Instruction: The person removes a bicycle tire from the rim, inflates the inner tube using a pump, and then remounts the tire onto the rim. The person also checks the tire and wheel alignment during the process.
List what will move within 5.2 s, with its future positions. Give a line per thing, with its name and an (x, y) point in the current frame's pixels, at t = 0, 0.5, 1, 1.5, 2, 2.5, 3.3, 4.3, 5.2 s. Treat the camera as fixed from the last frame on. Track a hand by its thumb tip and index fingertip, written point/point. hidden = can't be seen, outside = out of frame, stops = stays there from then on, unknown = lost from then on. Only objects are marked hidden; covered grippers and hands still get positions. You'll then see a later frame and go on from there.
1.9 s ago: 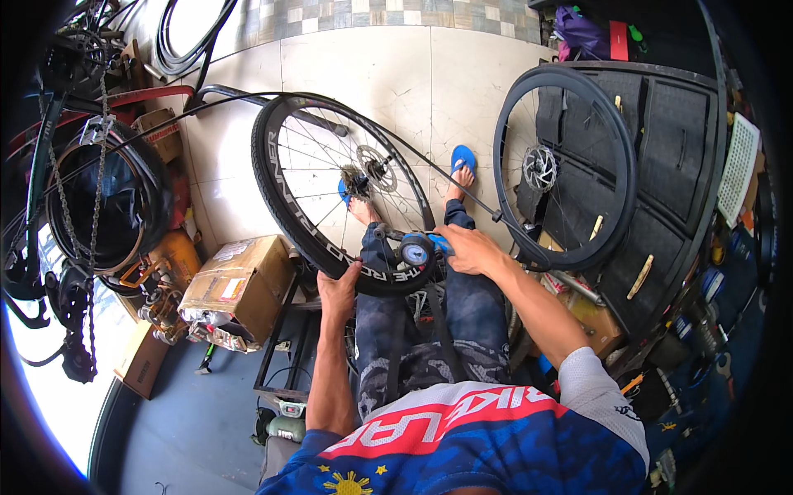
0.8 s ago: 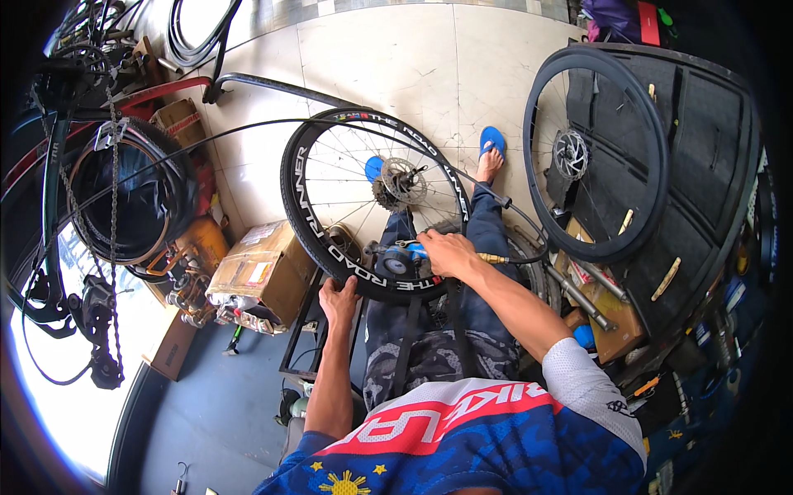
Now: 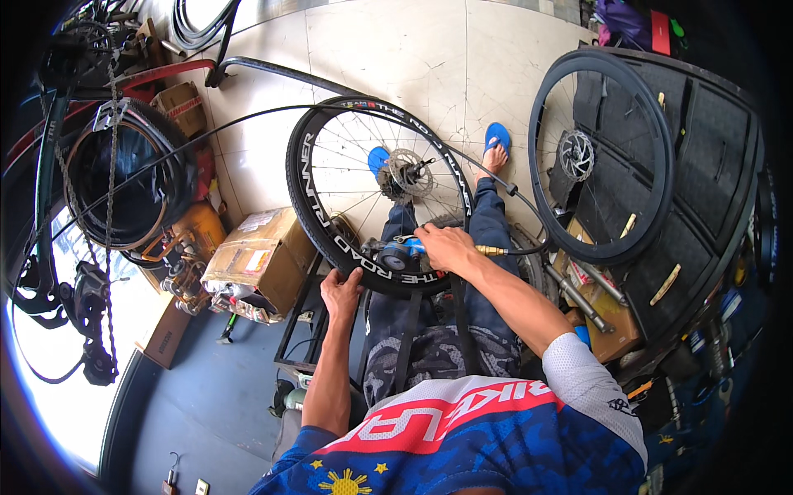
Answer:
blue tire inflator with gauge and hose: (400, 252) (400, 253) (400, 253) (400, 254) (400, 255) (400, 256) (400, 255) (402, 254) (615, 121)
left hand: (357, 269)/(355, 272) (359, 268)/(355, 274) (358, 269)/(355, 273) (359, 269)/(355, 274) (359, 269)/(355, 273) (359, 270)/(355, 273) (358, 269)/(354, 279) (359, 268)/(352, 281) (338, 238)/(319, 231)
right hand: (436, 254)/(423, 236) (431, 255)/(426, 237) (434, 252)/(426, 235) (434, 255)/(425, 237) (431, 254)/(423, 238) (430, 252)/(424, 237) (429, 250)/(424, 237) (428, 249)/(423, 238) (565, 132)/(590, 118)

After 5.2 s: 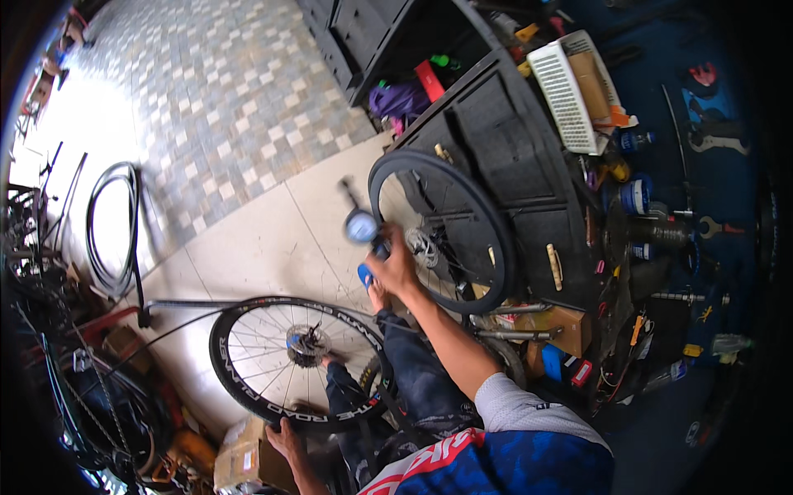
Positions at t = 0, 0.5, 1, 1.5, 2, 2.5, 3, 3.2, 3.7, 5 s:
black bicycle wheel with white Road Runner lettering: (302, 361) (290, 338) (274, 333) (287, 351) (327, 369) (335, 373) (338, 372) (337, 371) (332, 362) (335, 354)
blue tire inflator with gauge and hose: (368, 234) (552, 123) (522, 144) (515, 146) stops
left hand: (286, 416)/(271, 417) (247, 362)/(237, 371) (253, 339)/(235, 337) (310, 407)/(298, 387) (339, 431)/(332, 413) (375, 423)/(369, 408) (390, 419)/(381, 405) (388, 412)/(380, 400) (383, 406)/(373, 391) (350, 422)/(340, 405)
right hand: (371, 253)/(382, 228) (519, 119)/(532, 130) (502, 131)/(513, 146) (346, 330)/(311, 311) (401, 372)/(379, 366) (407, 398)/(382, 385) (397, 403)/(389, 398) (399, 398)/(389, 392) (388, 389)/(379, 381) (367, 407)/(362, 403)

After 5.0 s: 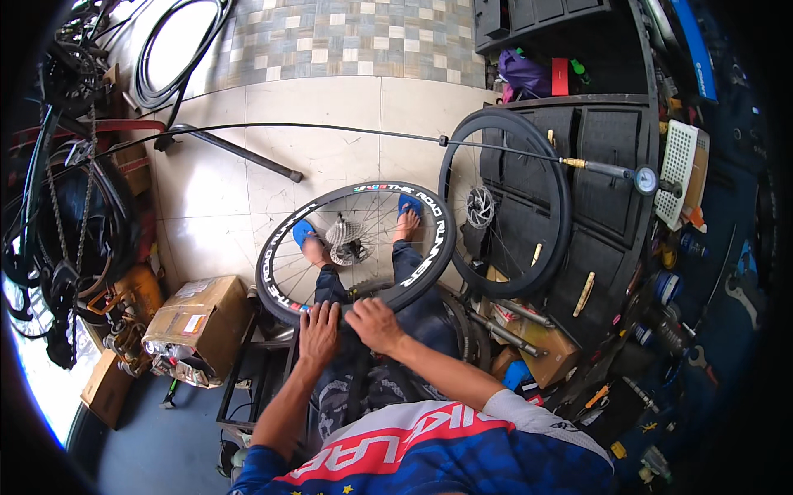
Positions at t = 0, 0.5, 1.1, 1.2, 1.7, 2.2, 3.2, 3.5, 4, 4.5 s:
black bicycle wheel with white Road Runner lettering: (356, 254) (357, 257) (356, 258) (354, 259) (353, 259) (375, 259) (356, 266) (353, 265) (356, 275) (359, 265)
left hand: (329, 329)/(330, 307) (332, 341)/(334, 325) (333, 340)/(336, 325) (333, 341)/(336, 324) (357, 331)/(358, 320) (339, 294)/(328, 284) (261, 273)/(279, 279) (260, 293)/(279, 298) (255, 287)/(272, 291) (250, 299)/(265, 303)
right hand: (358, 322)/(356, 316) (364, 345)/(364, 333) (373, 344)/(372, 332) (388, 338)/(387, 322) (418, 319)/(424, 297) (397, 281)/(412, 260) (432, 299)/(432, 277) (433, 297)/(433, 278) (413, 278)/(412, 258) (395, 273)/(393, 253)

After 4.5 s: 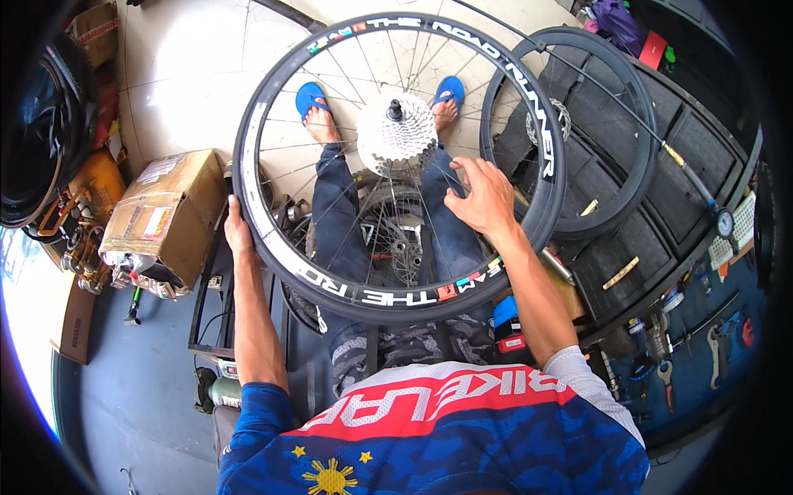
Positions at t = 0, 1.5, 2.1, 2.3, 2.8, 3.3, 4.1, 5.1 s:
black bicycle wheel with white Road Runner lettering: (399, 167) (419, 167) (421, 159) (421, 161) (428, 143) (416, 77) (521, 114) (549, 95)
left hand: (232, 196)/(251, 200) (253, 188)/(272, 210) (253, 194)/(275, 208) (253, 194)/(276, 207) (281, 171)/(257, 165) (563, 103)/(526, 24) (495, 91)/(501, 34) (540, 91)/(528, 22)
right hand: (452, 191)/(457, 165) (456, 209)/(464, 182) (459, 209)/(466, 181) (457, 211)/(465, 182) (447, 190)/(462, 168) (358, 124)/(366, 121) (676, 293)/(681, 288) (723, 271)/(731, 285)

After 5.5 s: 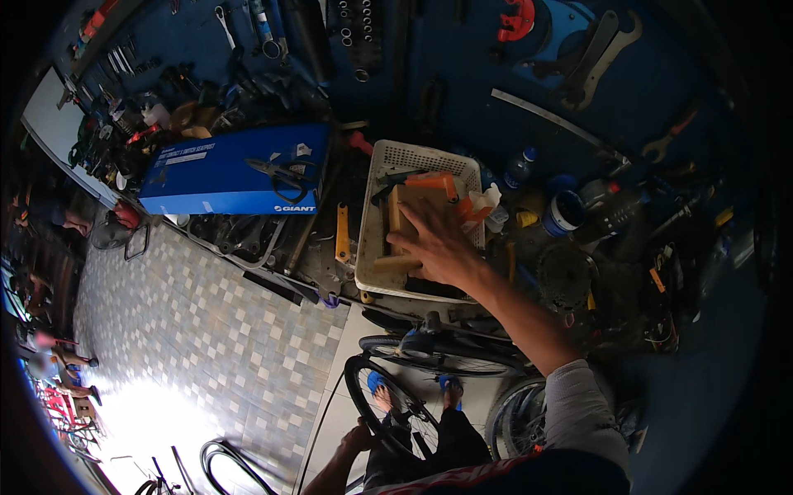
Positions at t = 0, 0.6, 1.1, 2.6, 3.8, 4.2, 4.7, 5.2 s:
small brown cardboard box: (415, 223) (533, 182) (590, 248) (567, 269) (490, 170) (603, 169) (609, 192) (538, 179)
white perforated plastic basket: (419, 223) (419, 223) (419, 223) (419, 223) (487, 217) (578, 214) (579, 233) (514, 224)
black cloth: (436, 285) (436, 285) (436, 285) (404, 173) (429, 164) (441, 161) (458, 156) (476, 152)
small orange carton: (431, 184) (431, 184) (415, 187) (408, 209) (445, 194) (453, 192) (464, 191) (475, 189)
small orange carton with open white flap: (473, 210) (473, 210) (458, 202) (459, 193) stops
left hand: (387, 434)/(362, 419) (432, 262)/(423, 242) (441, 221)/(440, 188) (398, 181)/(396, 148) (332, 301)/(338, 286) (286, 290)/(291, 279) (316, 286)/(316, 280) (339, 285)/(327, 278)
right hand: (416, 273)/(387, 232) (545, 227)/(558, 212) (593, 298)/(602, 292) (573, 323)/(581, 312) (558, 256)/(548, 247) (632, 284)/(625, 272) (634, 299)/(627, 286) (585, 286)/(585, 271)

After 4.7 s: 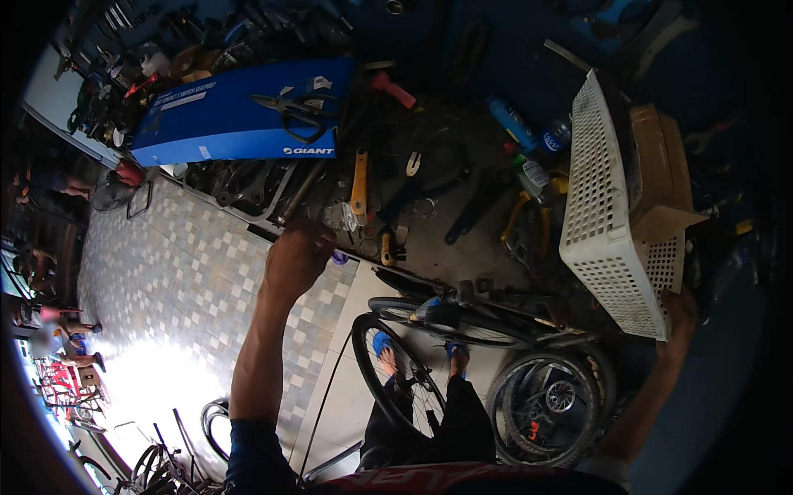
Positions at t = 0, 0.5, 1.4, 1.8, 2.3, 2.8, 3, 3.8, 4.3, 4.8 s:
black bicycle wheel with white Road Runner lettering: (400, 377) (400, 377) (400, 377) (400, 377) (400, 377) (400, 377) (423, 407) (393, 419) (378, 423) (399, 431)
small brown cardboard box: (660, 173) (585, 145) (436, 123) (436, 123) (436, 123) hidden hidden hidden hidden hidden
white perforated plastic basket: (623, 210) (557, 190) (499, 222) stops
black cloth: (509, 104) (531, 101) (393, 111) (393, 111) hidden hidden hidden hidden hidden hidden
small orange carton: (508, 145) (523, 145) (397, 145) (397, 145) hidden hidden hidden hidden hidden hidden
left hand: (329, 244)/(328, 236) (354, 242)/(340, 234) (339, 238)/(323, 225) (334, 242)/(325, 218) (427, 343)/(427, 341) (423, 411)/(408, 404) (434, 431)/(404, 432) (383, 465)/(378, 464) (389, 461)/(377, 460) (389, 456)/(385, 455)
right hand: (668, 292)/(662, 277) (623, 269)/(622, 253) (532, 187)/(539, 165) (582, 266)/(590, 238) (490, 375)/(487, 347) (435, 407)/(429, 400) (452, 390)/(448, 386) (483, 401)/(480, 400) (483, 399)/(480, 398) (476, 423)/(473, 422)

